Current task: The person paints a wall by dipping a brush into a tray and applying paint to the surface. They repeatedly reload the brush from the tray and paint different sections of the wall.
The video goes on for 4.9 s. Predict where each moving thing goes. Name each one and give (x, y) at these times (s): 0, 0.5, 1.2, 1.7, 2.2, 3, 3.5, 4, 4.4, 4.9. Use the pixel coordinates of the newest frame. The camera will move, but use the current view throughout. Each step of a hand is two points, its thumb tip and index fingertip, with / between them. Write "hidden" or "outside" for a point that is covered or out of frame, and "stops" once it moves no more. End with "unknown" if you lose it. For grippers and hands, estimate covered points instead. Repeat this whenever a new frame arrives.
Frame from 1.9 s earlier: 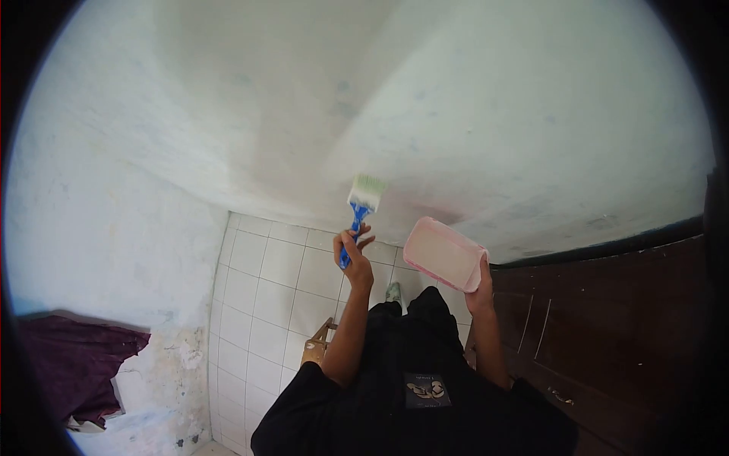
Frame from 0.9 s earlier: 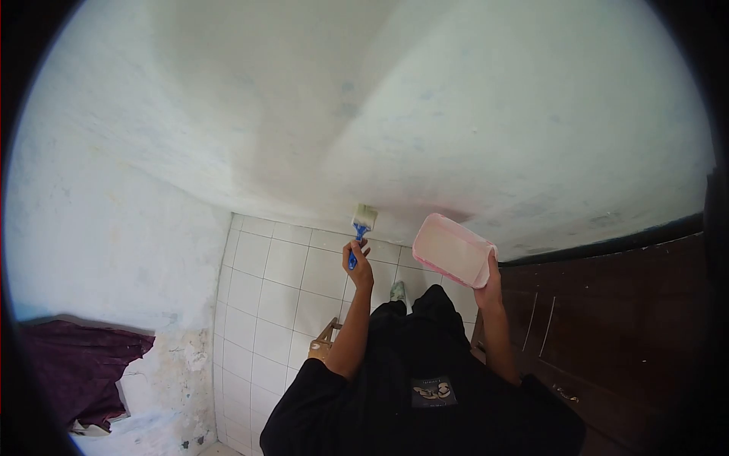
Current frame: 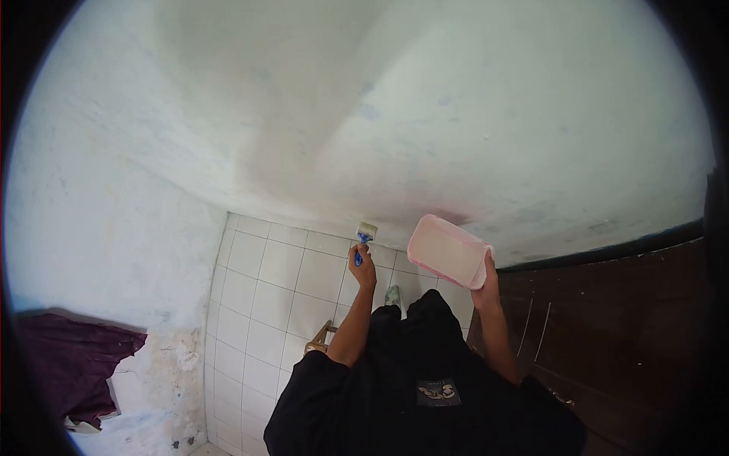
blue-handled paintbrush: (363, 241) (346, 219) (363, 193) (344, 135) (360, 229) (375, 235) (380, 244) (447, 251) (459, 253) (451, 252)
left hand: (360, 245)/(363, 244) (336, 240)/(343, 236) (352, 202)/(364, 205) (302, 197)/(326, 183) (353, 245)/(359, 243) (367, 249)/(373, 249) (362, 253)/(370, 260) (449, 239)/(440, 242) (464, 245)/(454, 246) (454, 242)/(447, 247)

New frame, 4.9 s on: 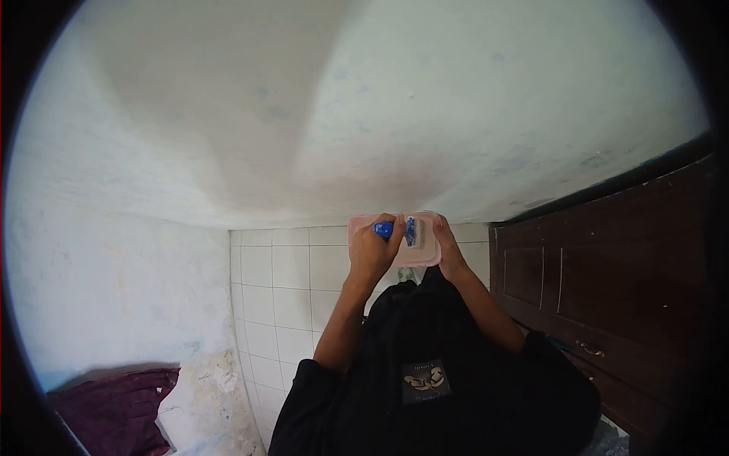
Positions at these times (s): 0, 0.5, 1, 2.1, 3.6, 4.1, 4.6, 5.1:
blue-handled paintbrush: (403, 230) (392, 244) (392, 253) (341, 222) (317, 224) (343, 234) (334, 220) (343, 225)
pink plastic paint tray: (396, 239) (417, 222) (422, 217) (427, 230) (421, 238) (433, 252) (446, 258) (435, 253)
left hand: (402, 219)/(398, 225) (371, 250)/(381, 246) (372, 277)/(381, 270) (339, 231)/(341, 230) (317, 237)/(321, 238) (341, 238)/(342, 243) (334, 231)/(337, 230) (343, 237)/(349, 239)
right hand: (438, 217)/(423, 213) (459, 206)/(442, 202) (465, 203)/(449, 199) (468, 217)/(455, 212) (463, 228)/(451, 221) (476, 241)/(463, 235) (490, 253)/(475, 243) (481, 252)/(465, 241)

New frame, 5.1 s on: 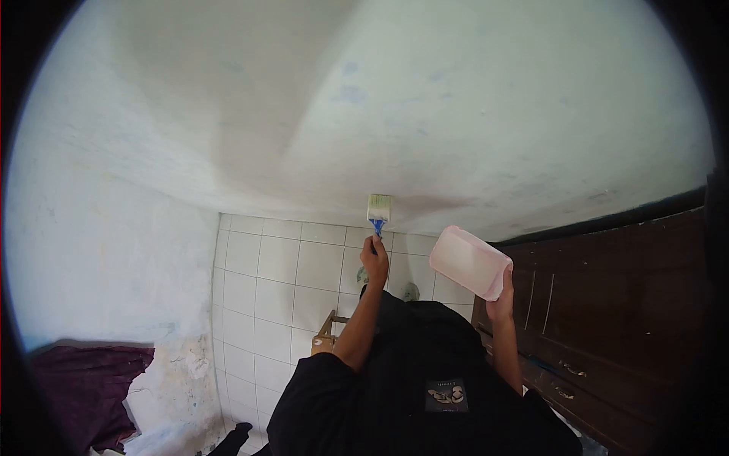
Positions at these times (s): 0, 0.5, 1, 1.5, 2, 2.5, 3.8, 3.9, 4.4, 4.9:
blue-handled paintbrush: (377, 225) (369, 237) (368, 219) (357, 229) (347, 215) (347, 219) (323, 204) (330, 208) (334, 210) (355, 216)
pink plastic paint tray: (469, 262) (453, 256) (443, 249) (436, 250) (424, 246) hidden (441, 243) stops
left hand: (376, 236)/(379, 239) (369, 239)/(372, 247) (363, 227)/(369, 228) (356, 234)/(356, 241) (345, 228)/(347, 228) (343, 224)/(345, 234) (318, 220)/(329, 222) (326, 218)/(333, 222) (329, 219)/(330, 227) (356, 224)/(357, 229)
right hand: (510, 266)/(495, 255) (495, 257)/(480, 247) (486, 251)/(471, 240) (478, 250)/(463, 241) (466, 242)/(452, 235) unknown

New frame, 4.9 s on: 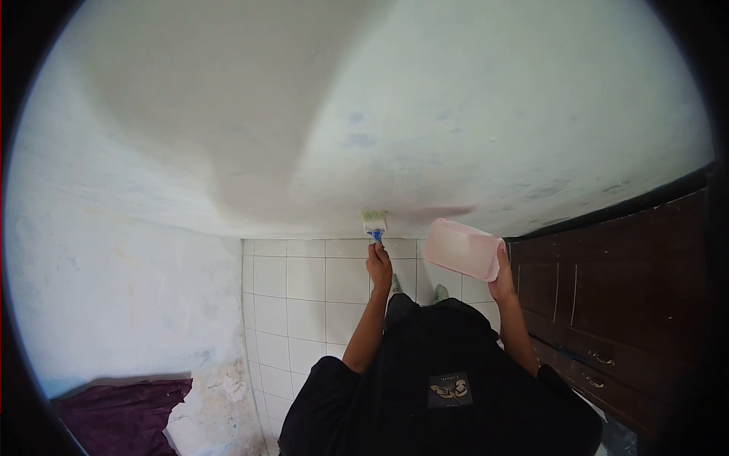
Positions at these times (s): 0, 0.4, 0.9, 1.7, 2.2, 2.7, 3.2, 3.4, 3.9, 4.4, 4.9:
blue-handled paintbrush: (377, 235) (385, 244) (366, 239) (389, 247) (404, 239) (420, 255) (453, 257) (454, 255) (454, 256) (456, 261) (436, 268)
pink plastic paint tray: (464, 250) (469, 255) (475, 258) (480, 264) (469, 262) (452, 259) (444, 253) (440, 253) (448, 258) (448, 255) (482, 249)
left hand: (379, 243)/(381, 247) (382, 250)/(383, 258) (369, 253)/(379, 255) (386, 250)/(387, 258) (401, 253)/(405, 259) (409, 271)/(401, 263) (442, 258)/(437, 256) (445, 253)/(439, 250) (446, 255)/(440, 254) (445, 259)/(439, 258) (430, 286)/(434, 283)
right hand: (503, 245)/(489, 237) (508, 250)/(493, 243) (511, 252)/(498, 244) (518, 259)/(506, 252) (506, 254)/(495, 248) (490, 248)/(479, 242) (481, 242)/(471, 236) (478, 242)/(467, 235) (485, 246)/(473, 240) (484, 244)/(473, 238) (518, 247)/(507, 239)

